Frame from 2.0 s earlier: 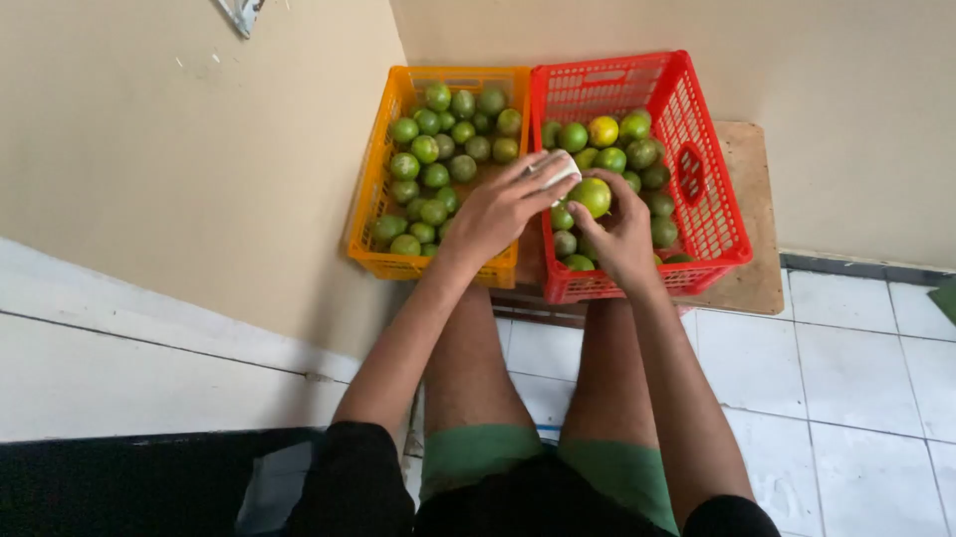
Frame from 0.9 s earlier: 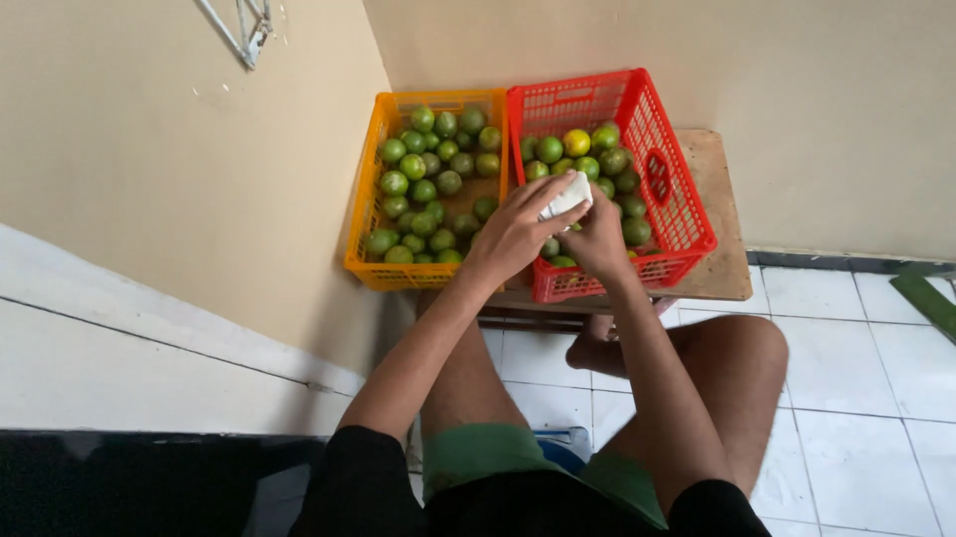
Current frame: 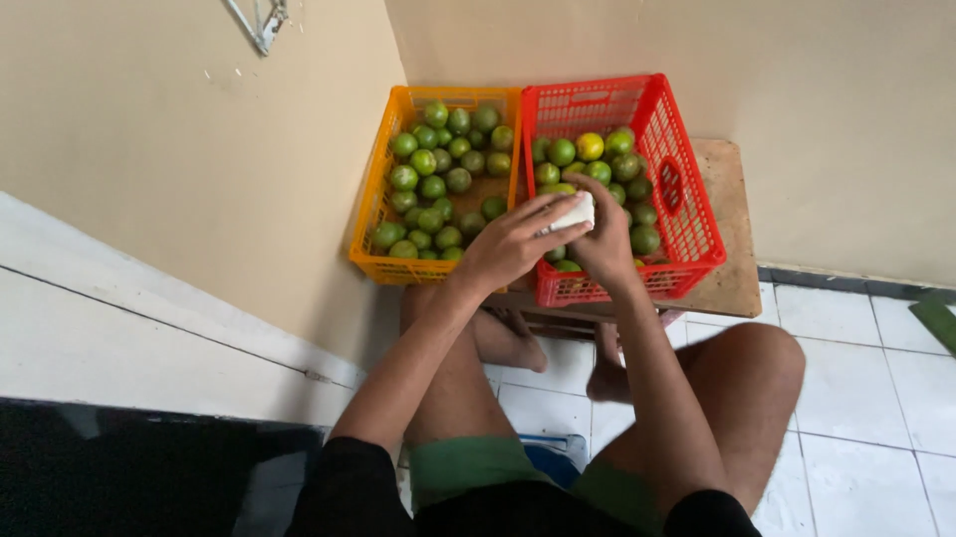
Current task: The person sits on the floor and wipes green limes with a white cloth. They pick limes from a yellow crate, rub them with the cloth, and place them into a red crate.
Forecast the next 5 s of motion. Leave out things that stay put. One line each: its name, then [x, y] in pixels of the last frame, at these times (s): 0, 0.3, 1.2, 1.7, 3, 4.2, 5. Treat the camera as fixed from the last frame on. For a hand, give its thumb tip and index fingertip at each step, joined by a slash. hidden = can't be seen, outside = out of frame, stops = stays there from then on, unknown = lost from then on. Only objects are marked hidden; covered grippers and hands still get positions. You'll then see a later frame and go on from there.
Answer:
white cloth with black print: [575, 213] [564, 209] [546, 179] [532, 193] [529, 190] [527, 186] [544, 197]
yellow-green lime: hidden [577, 228] [564, 191] stops
left hand: [551, 226]/[586, 220] [544, 227]/[578, 223] [553, 222]/[565, 170] [546, 214]/[542, 167] [543, 208]/[536, 164] [536, 203]/[530, 163] [545, 220]/[555, 188]
right hand: [558, 221]/[562, 176] [555, 224]/[559, 180] [566, 199]/[556, 176] [555, 202]/[559, 177] [548, 206]/[556, 171] [548, 200]/[564, 163] [553, 211]/[561, 171]

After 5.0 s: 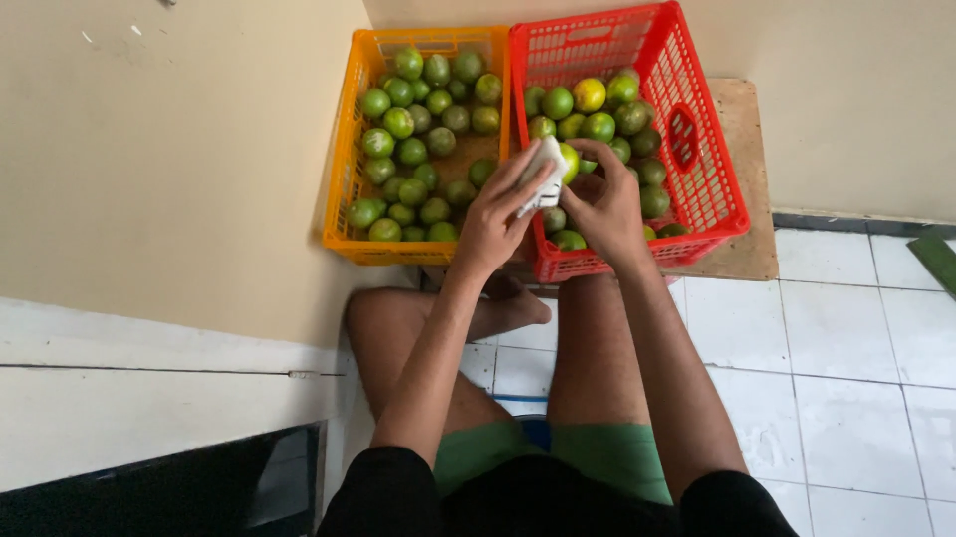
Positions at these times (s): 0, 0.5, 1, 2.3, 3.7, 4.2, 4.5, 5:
white cloth with black print: [545, 173] [568, 171] [577, 165] [573, 170] [576, 158] [564, 143] [577, 136] [606, 135]
yellow-green lime: [563, 163] hidden hidden hidden [585, 177] [559, 202] [568, 187] [577, 165]
left hand: [546, 200]/[559, 164] [536, 184]/[584, 175] [539, 175]/[593, 172] [534, 180]/[587, 177] [540, 177]/[592, 161] [563, 155]/[557, 94] [555, 159]/[558, 101] [584, 189]/[579, 137]
right hand: [555, 188]/[564, 140] [558, 196]/[565, 139] [550, 200]/[565, 154] [552, 200]/[575, 136] [557, 189]/[592, 132] [549, 229]/[627, 106] [556, 199]/[612, 112] [609, 154]/[638, 134]

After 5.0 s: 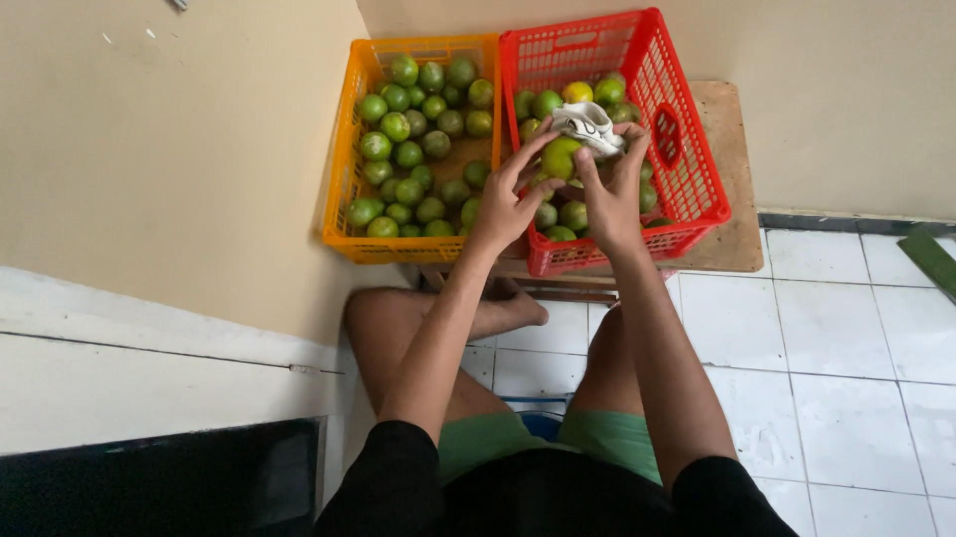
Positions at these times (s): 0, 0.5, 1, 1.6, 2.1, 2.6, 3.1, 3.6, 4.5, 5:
white cloth with black print: [589, 128] [568, 159] [562, 151] [566, 114] [574, 109] [572, 132] [576, 122] [599, 98] [609, 94] [593, 82]
yellow-green lime: [562, 157] [547, 156] [542, 153] [542, 132] [548, 125] [549, 137] [556, 132] [565, 125] [566, 115] [547, 103]
left hand: [569, 179]/[563, 129] [549, 170]/[547, 131] [548, 166]/[542, 140] [545, 143]/[541, 115] [552, 136]/[544, 101] [555, 152]/[547, 115] [555, 153]/[559, 91] [560, 148]/[555, 82] [572, 148]/[561, 80] [555, 129]/[535, 75]
right hand: [592, 146]/[619, 127] [546, 173]/[548, 136] [548, 170]/[539, 132] [559, 130]/[547, 94] [558, 128]/[558, 86] [560, 141]/[558, 105] [547, 155]/[544, 106] [614, 84]/[574, 76] [610, 86]/[584, 72] [587, 86]/[575, 63]

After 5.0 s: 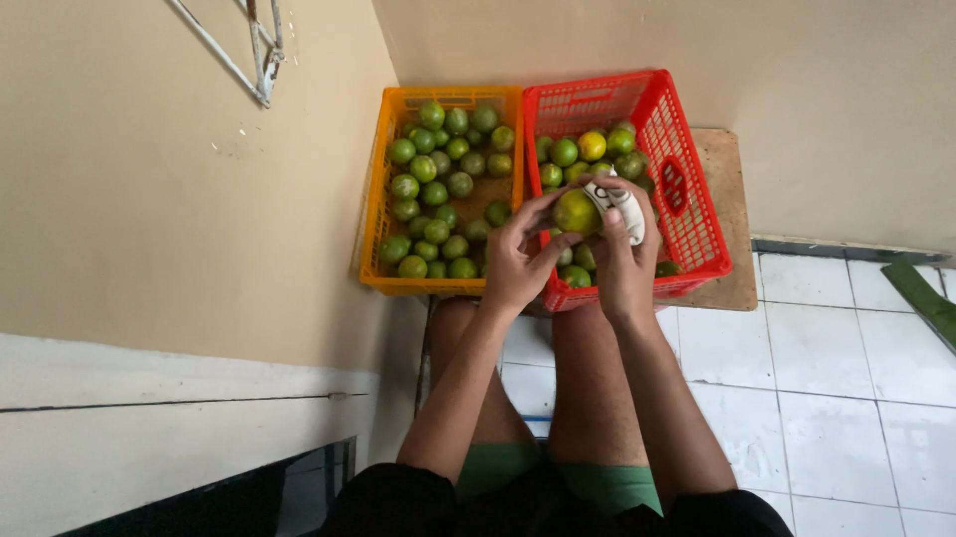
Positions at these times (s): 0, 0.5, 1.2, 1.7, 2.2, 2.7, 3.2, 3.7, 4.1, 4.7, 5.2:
white cloth with black print: [618, 207] [630, 212] [635, 217] [642, 238] [642, 220] [645, 224] [635, 244] [638, 225] [623, 237] [620, 247] [621, 251]
yellow-green lime: [577, 213] [587, 231] [598, 225] [597, 241] [599, 235] [602, 243] [595, 250] [593, 248] [591, 245] [584, 258] [591, 252]
left hand: [583, 236]/[567, 190] [591, 257]/[582, 202] [602, 250]/[587, 196] [605, 267]/[596, 222] [602, 262]/[588, 210] [603, 267]/[605, 223] [596, 260]/[602, 225] [597, 274]/[583, 232] [593, 269]/[577, 204] [585, 282]/[587, 230] [585, 264]/[598, 226]
right hand: [614, 214]/[602, 186] [622, 203]/[598, 187] [626, 226]/[609, 193] [605, 247]/[619, 210] [648, 212]/[611, 188] [634, 225]/[607, 195] [593, 250]/[601, 216] [618, 221]/[590, 197] [600, 235]/[605, 205] [600, 249]/[592, 224] [585, 251]/[616, 219]

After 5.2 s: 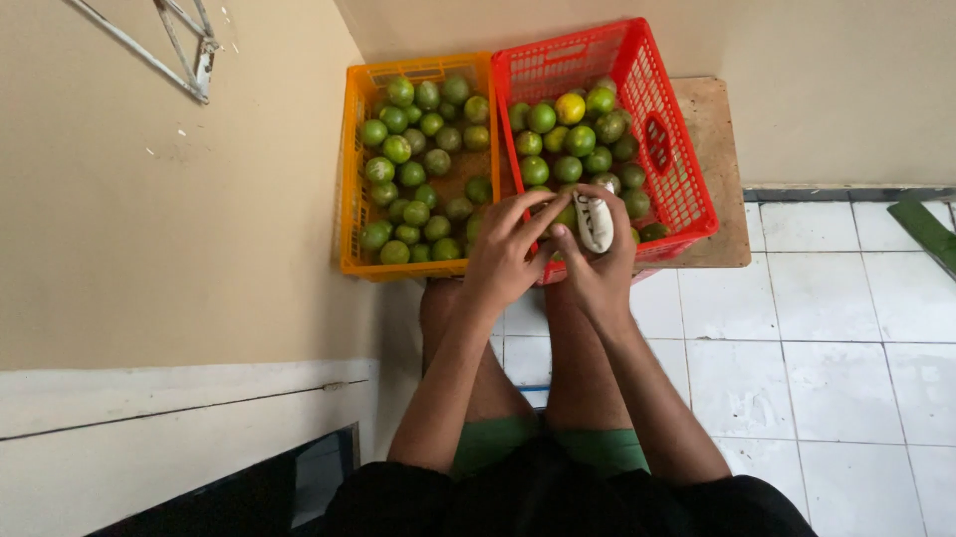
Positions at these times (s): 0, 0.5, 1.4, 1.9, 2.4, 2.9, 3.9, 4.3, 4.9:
white cloth with black print: [595, 219] [615, 217] [629, 174] [626, 174] [625, 177] [626, 176] [602, 189] [615, 221] [611, 218]
yellow-green lime: [565, 222] [578, 226] [554, 150] stops
green lime: hidden hidden hidden hidden hidden [457, 185] [576, 206] [578, 219] [581, 224]
left hand: [561, 235]/[569, 195] [578, 249]/[562, 204] [547, 159]/[554, 136] [457, 178]/[429, 139] [438, 220]/[445, 185] [476, 208]/[473, 171] [580, 226]/[572, 175] [583, 231]/[590, 184] [592, 240]/[592, 196]
right hand: [557, 222]/[587, 185] [603, 221]/[607, 184] [614, 184]/[633, 165] [608, 183]/[629, 173] [607, 189]/[625, 166] [609, 186]/[626, 166] [607, 208]/[597, 168] [582, 249]/[590, 210] [601, 239]/[597, 189]

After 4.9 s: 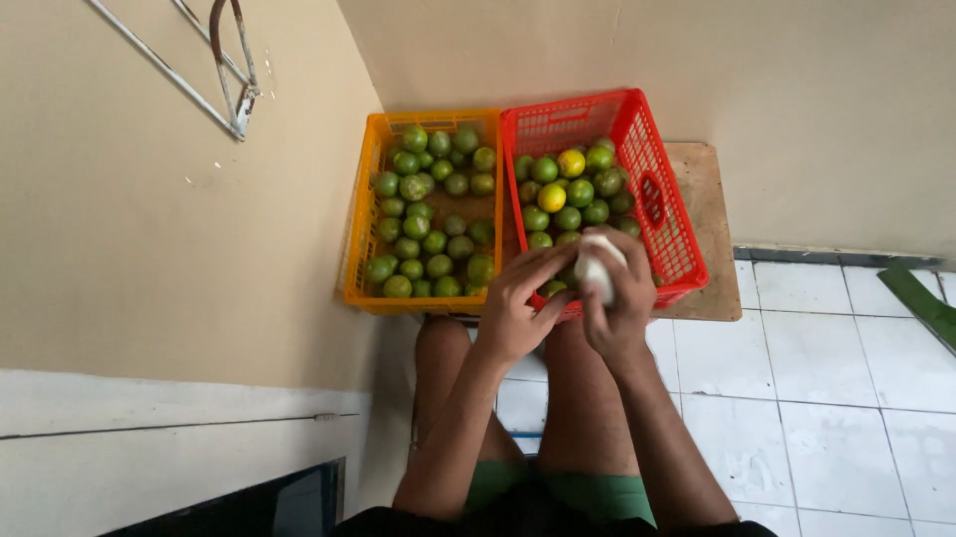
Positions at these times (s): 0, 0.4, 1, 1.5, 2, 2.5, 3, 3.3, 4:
white cloth with black print: [597, 267] [607, 258] [592, 263] [589, 267] [598, 262] [591, 265] [593, 260] [588, 263] [578, 267]
left hand: [581, 287]/[581, 246] [579, 282]/[575, 238] [574, 284]/[572, 241] [572, 283]/[567, 241] [578, 288]/[577, 246] [571, 289]/[574, 249] [579, 303]/[575, 262] [570, 296]/[565, 253] [555, 284]/[553, 245]
right hand: [588, 286]/[585, 241] [594, 276]/[595, 236] [584, 276]/[587, 233] [566, 272]/[579, 232] [602, 279]/[591, 230] [577, 295]/[577, 244] [605, 263]/[577, 236] [590, 278]/[577, 236] [557, 289]/[561, 246]

